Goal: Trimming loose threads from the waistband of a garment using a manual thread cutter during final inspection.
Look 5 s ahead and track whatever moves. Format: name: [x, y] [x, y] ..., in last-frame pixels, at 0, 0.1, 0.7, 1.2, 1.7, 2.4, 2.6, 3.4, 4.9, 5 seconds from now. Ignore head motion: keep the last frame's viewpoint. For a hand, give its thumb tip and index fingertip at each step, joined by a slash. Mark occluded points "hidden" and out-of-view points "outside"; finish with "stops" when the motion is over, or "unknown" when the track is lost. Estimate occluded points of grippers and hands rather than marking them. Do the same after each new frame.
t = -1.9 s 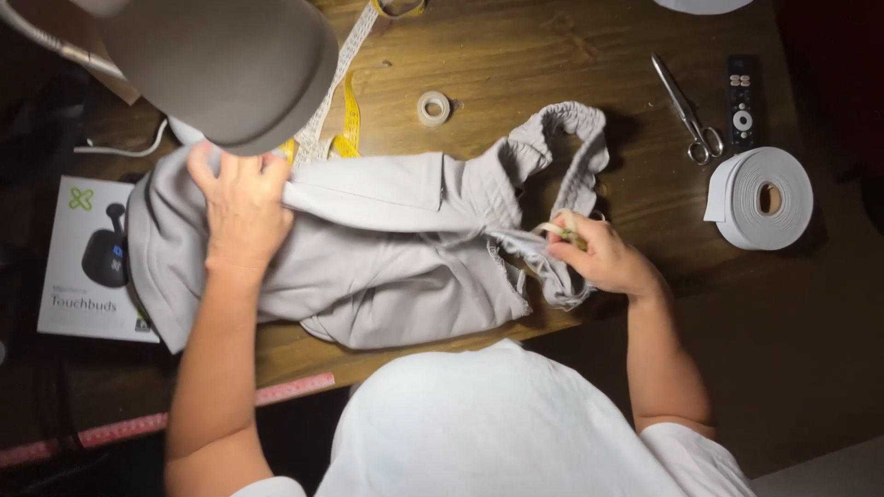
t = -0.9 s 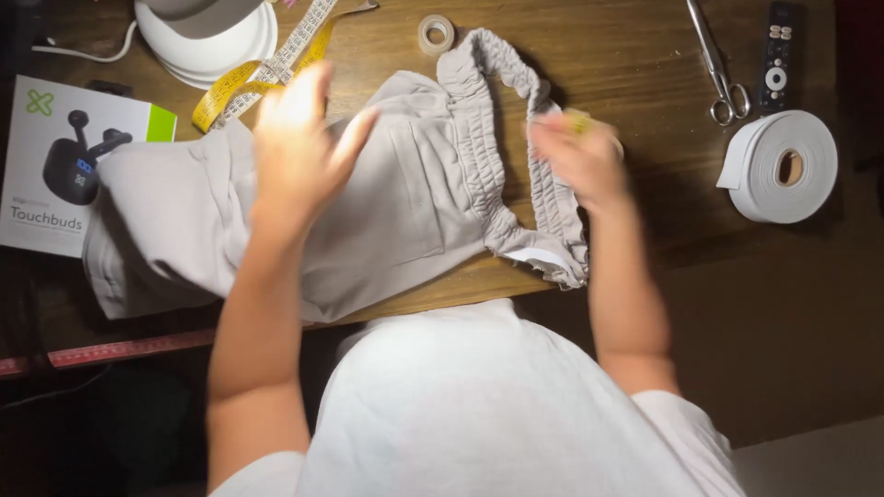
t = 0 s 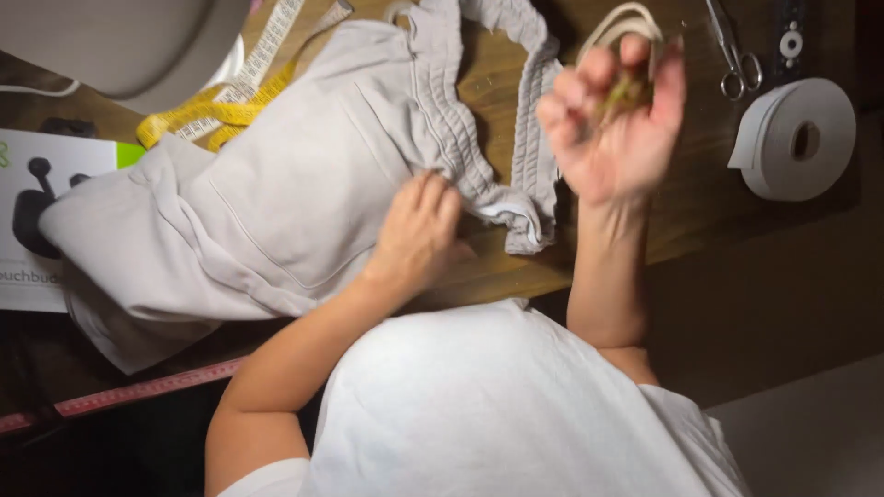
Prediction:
light gray shorts with elastic waistband: [297, 186] [298, 186] [278, 182] [285, 173] [292, 177] [290, 168] stops
yellow-green thread snips with cord: [622, 94] [575, 158] [505, 132] [506, 146] [520, 128] [500, 131] [499, 133] [501, 134] [495, 131] [495, 131]
left hand: [472, 251]/[452, 199] [462, 230]/[445, 190] [467, 187]/[429, 165] [448, 167]/[436, 158] [426, 164]/[436, 156] [421, 151]/[427, 149] [422, 152]/[430, 148] [418, 153]/[424, 150] [425, 151]/[426, 148] [425, 151]/[426, 147]
right hand: [656, 46]/[608, 60] [597, 99]/[560, 116] [537, 81]/[502, 109] [504, 112]/[485, 139] [499, 116]/[507, 122] [474, 111]/[477, 131] [468, 112]/[476, 132] [465, 117]/[475, 135] [459, 112]/[469, 132] [458, 112]/[469, 132]

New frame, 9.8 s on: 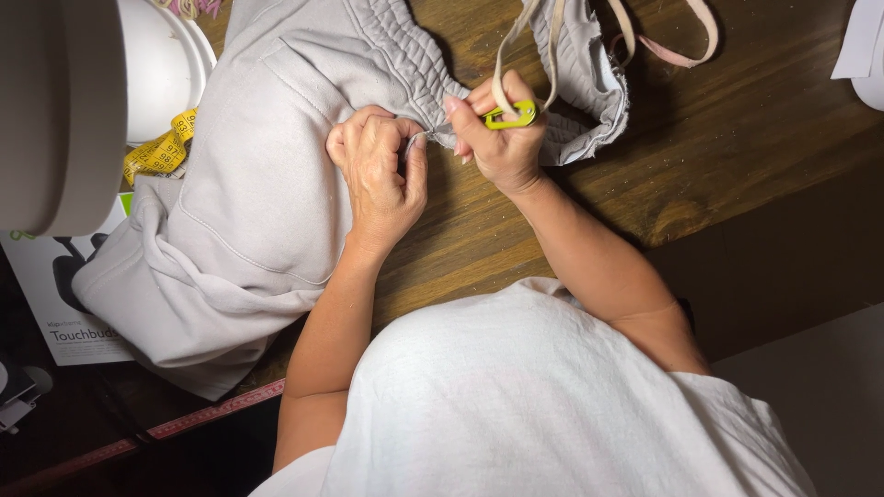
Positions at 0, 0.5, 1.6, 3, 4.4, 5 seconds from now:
yellow-green thread snips with cord: [506, 117] [511, 97] [511, 102] [513, 113] stops
left hand: [417, 136]/[415, 141] [439, 132]/[417, 140] [431, 132]/[433, 138] [424, 135]/[426, 142] [421, 134]/[421, 144] [420, 133]/[418, 144]
right hand: [451, 99]/[472, 116] [474, 77]/[491, 93] [478, 71]/[482, 98] [467, 92]/[489, 112] [465, 94]/[484, 113] [462, 100]/[486, 117]

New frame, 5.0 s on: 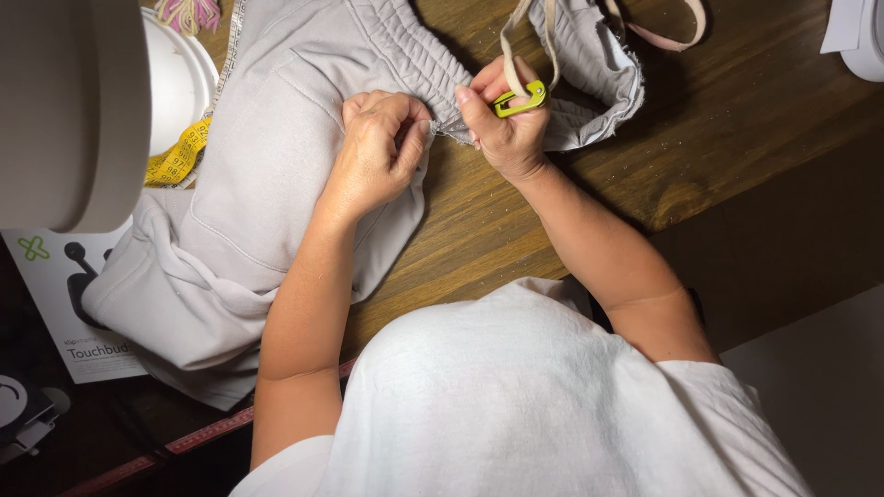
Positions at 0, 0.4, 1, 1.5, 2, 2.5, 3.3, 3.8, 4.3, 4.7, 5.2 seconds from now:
yellow-green thread snips with cord: [512, 102] [521, 89] [506, 72] [495, 84] [503, 85] [502, 85] [503, 87] [513, 82] [500, 85] [527, 57] [509, 66]
left hand: [422, 125]/[421, 136] [427, 124]/[422, 133] [427, 121]/[422, 131] [420, 123]/[422, 129] [422, 125]/[421, 128] [421, 123]/[421, 128] [421, 124]/[418, 128] [418, 124]/[416, 130] [415, 123]/[413, 128] [453, 135]/[420, 120] [420, 126]/[424, 133]
right hand: [463, 89]/[487, 105] [479, 74]/[494, 90] [478, 50]/[491, 75] [458, 65]/[478, 88] [452, 73]/[478, 90] [451, 75]/[476, 89] [447, 80]/[474, 90] [459, 71]/[485, 87] [446, 77]/[476, 88] [504, 22]/[514, 47] [463, 55]/[480, 79]

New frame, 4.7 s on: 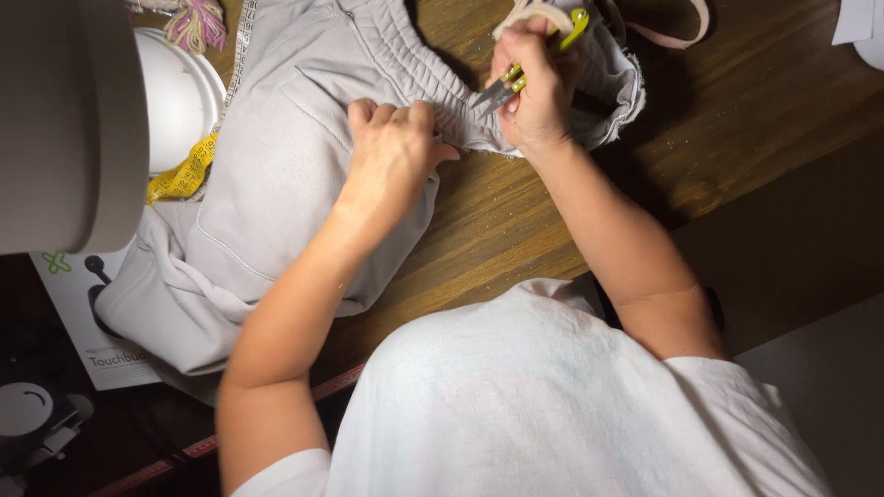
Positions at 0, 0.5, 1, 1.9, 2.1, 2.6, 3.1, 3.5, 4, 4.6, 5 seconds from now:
yellow-green thread snips with cord: [525, 69] [508, 79] [499, 83] [500, 89] [503, 85] [505, 94] [512, 88] [506, 84] [499, 94] [494, 104] [490, 113]
left hand: [455, 146]/[423, 132] [421, 139]/[426, 146] [421, 142]/[424, 148] [416, 147]/[423, 150] [417, 141]/[422, 149] [416, 144]/[420, 150] [416, 151]/[420, 156] [429, 145]/[432, 150] [423, 146]/[415, 149] [418, 147]/[418, 152] [413, 148]/[418, 152]
right hand: [502, 37]/[512, 60] [462, 69]/[479, 92] [450, 78]/[474, 94] [448, 86]/[472, 99] [449, 84]/[476, 98] [454, 89]/[474, 98] [470, 74]/[486, 94] [489, 49]/[496, 67] [463, 80]/[471, 102] [453, 87]/[468, 113] [454, 89]/[466, 114]

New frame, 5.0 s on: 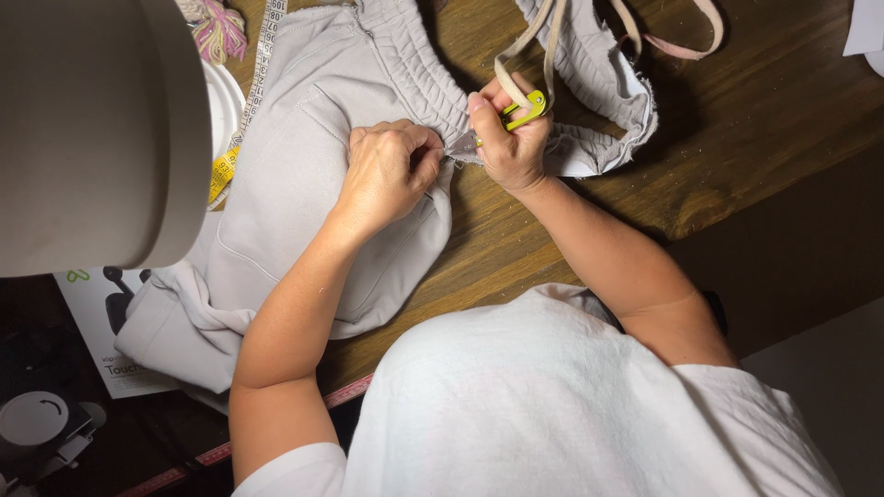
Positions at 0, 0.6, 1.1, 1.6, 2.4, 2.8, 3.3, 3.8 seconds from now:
yellow-green thread snips with cord: [511, 119] [503, 121] [517, 118] [509, 124] [498, 95] [510, 98] [509, 99] [504, 108]
right hand: [476, 96]/[487, 120] [458, 107]/[479, 128] [471, 100]/[488, 120] [466, 106]/[481, 125] [481, 58]/[478, 92] [477, 80]/[491, 104] [477, 79]/[491, 103] [461, 92]/[482, 118]

